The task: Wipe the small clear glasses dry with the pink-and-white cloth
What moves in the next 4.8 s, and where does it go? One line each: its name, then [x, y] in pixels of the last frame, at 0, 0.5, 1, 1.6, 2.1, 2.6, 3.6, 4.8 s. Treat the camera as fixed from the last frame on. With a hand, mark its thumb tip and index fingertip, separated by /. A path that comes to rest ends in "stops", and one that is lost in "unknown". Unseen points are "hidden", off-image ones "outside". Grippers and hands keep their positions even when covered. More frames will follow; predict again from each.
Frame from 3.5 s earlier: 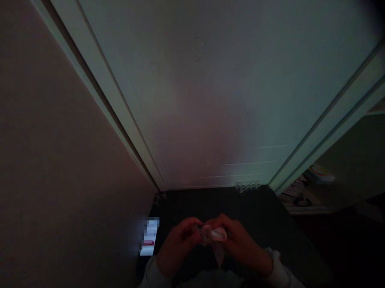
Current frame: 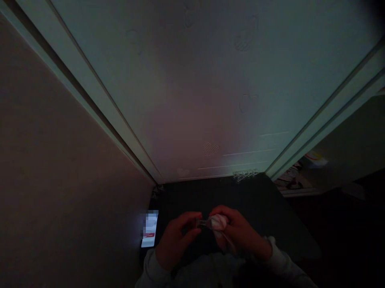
small clear glass: [204, 222] [202, 222] [205, 223] [204, 224] [201, 227] [211, 216] [200, 221] [199, 224]
pink-and-white cloth: [220, 228] [216, 223] [220, 224] [224, 234] [217, 223] [215, 212] [212, 229] hidden
left hand: [199, 229]/[202, 216] [194, 213]/[197, 213] [202, 231]/[202, 218] [204, 235]/[205, 222] [209, 231]/[205, 227] [210, 230]/[213, 211] [202, 217]/[202, 216] [195, 219]/[191, 217]
right hand: [215, 225]/[208, 221] [214, 222]/[208, 219] [216, 224]/[211, 220] [214, 223]/[215, 224] [219, 206]/[212, 214] [213, 217]/[207, 219] [210, 216]/[201, 228] unknown

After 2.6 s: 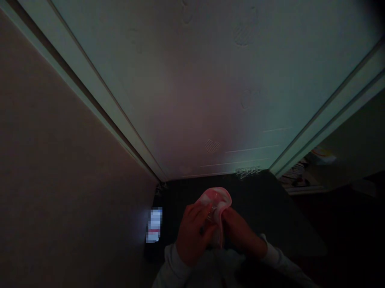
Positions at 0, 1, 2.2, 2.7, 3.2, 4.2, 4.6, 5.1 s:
small clear glass: [212, 211] [201, 216] [201, 219] [199, 212] [200, 215] [201, 220] [205, 226] [205, 221]
pink-and-white cloth: [217, 208] [214, 224] hidden [215, 226] [213, 224] [210, 233] [210, 225] [217, 225]
left hand: [212, 225]/[214, 206] [203, 212]/[203, 211] [196, 214]/[193, 212] [200, 214]/[195, 212] [207, 219]/[200, 218] [207, 219]/[198, 230] [212, 226]/[203, 235] [212, 223]/[202, 232]
right hand: [215, 212]/[209, 214] [211, 211]/[203, 223] unknown

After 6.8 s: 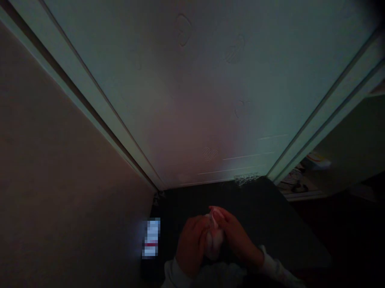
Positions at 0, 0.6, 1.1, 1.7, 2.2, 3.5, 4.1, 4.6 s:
small clear glass: [208, 226] [206, 227] [204, 227] [200, 222] [199, 219] [202, 227] [204, 227] [206, 226]
pink-and-white cloth: [214, 234] [214, 234] [223, 232] [210, 233] [211, 219] [211, 231] [208, 233] [209, 236]
left hand: [204, 230]/[212, 221] [206, 233]/[208, 221] [203, 232]/[197, 219] [200, 225]/[196, 218] [199, 225]/[196, 214] [205, 236]/[202, 225] [204, 230]/[203, 227] [204, 229]/[208, 231]
right hand: [215, 212]/[209, 209] [211, 212]/[205, 216] [223, 207]/[213, 210] [208, 217]/[202, 218] [216, 210]/[208, 211] [205, 231]/[204, 222] [208, 230]/[200, 225] [210, 228]/[202, 227]

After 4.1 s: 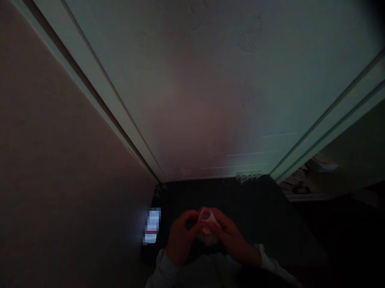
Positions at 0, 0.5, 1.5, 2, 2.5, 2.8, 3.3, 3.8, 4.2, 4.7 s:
pink-and-white cloth: [208, 225] [209, 227] [207, 232] [207, 232] [209, 224] [209, 229] [213, 228] [210, 224] [211, 229] [213, 237]
left hand: [204, 222]/[203, 219] [204, 221]/[208, 222] [198, 219]/[197, 214] [200, 222]/[197, 217] [198, 220]/[195, 211] [205, 229]/[203, 218] [211, 233]/[208, 223] [203, 223]/[199, 214] [203, 220]/[202, 215] [206, 221]/[206, 218]
right hand: [208, 222]/[200, 216] [210, 220]/[202, 218] [201, 226]/[197, 227] [203, 228]/[201, 233] [213, 214]/[204, 217] [209, 211]/[201, 213] [210, 208]/[205, 221] [210, 210]/[204, 223] [213, 211]/[202, 225] [209, 222]/[206, 240]

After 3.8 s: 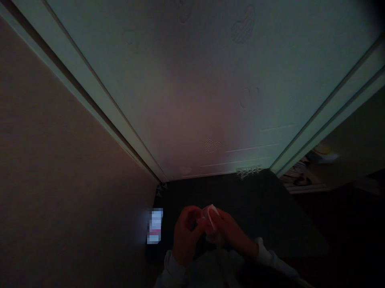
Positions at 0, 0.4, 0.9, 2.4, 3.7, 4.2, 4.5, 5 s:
small clear glass: [202, 218] [201, 219] [203, 217] [207, 223] [209, 230] [202, 214] [195, 216] [201, 217]
pink-and-white cloth: [212, 222] [212, 226] [215, 234] [212, 217] [216, 243] [209, 233] [207, 230] [217, 220]
left hand: [204, 220]/[200, 212] [204, 218]/[203, 213] [208, 219]/[207, 216] [211, 231]/[209, 219] [212, 235]/[212, 222] [200, 215]/[199, 210] [192, 213]/[191, 208] [204, 226]/[201, 215]
right hand: [211, 208]/[205, 221] [213, 208]/[204, 222] [210, 220]/[208, 237] [211, 216]/[203, 210] [210, 237]/[211, 244] [203, 224]/[204, 231] [202, 225]/[198, 218] [226, 200]/[208, 207]

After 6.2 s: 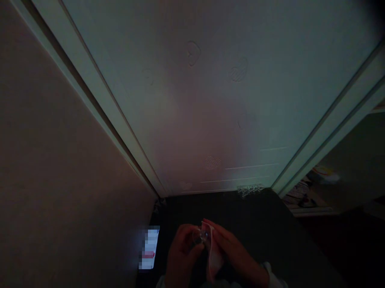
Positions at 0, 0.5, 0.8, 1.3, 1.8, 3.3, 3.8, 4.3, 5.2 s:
small clear glass: [202, 237] [204, 241] [208, 241] [202, 232] [203, 232] [198, 241] [198, 236] [200, 235] [206, 242]
pink-and-white cloth: [212, 250] [212, 245] [217, 245] [208, 235] [213, 248] [208, 256] [208, 249] [215, 251] [217, 256]
left hand: [202, 244]/[199, 231] [206, 247]/[205, 235] [210, 247]/[209, 235] [201, 236]/[198, 227] [203, 237]/[199, 224] [204, 238]/[203, 238] [202, 237]/[199, 233] [202, 241]/[198, 231] [210, 248]/[206, 227]
right hand: [213, 229]/[202, 222] [211, 226]/[210, 231] [211, 224]/[209, 229] [209, 227]/[201, 223] [213, 224]/[208, 234] [204, 250]/[196, 243] [204, 240]/[199, 237] [208, 236]/[207, 239] [208, 234]/[199, 241]

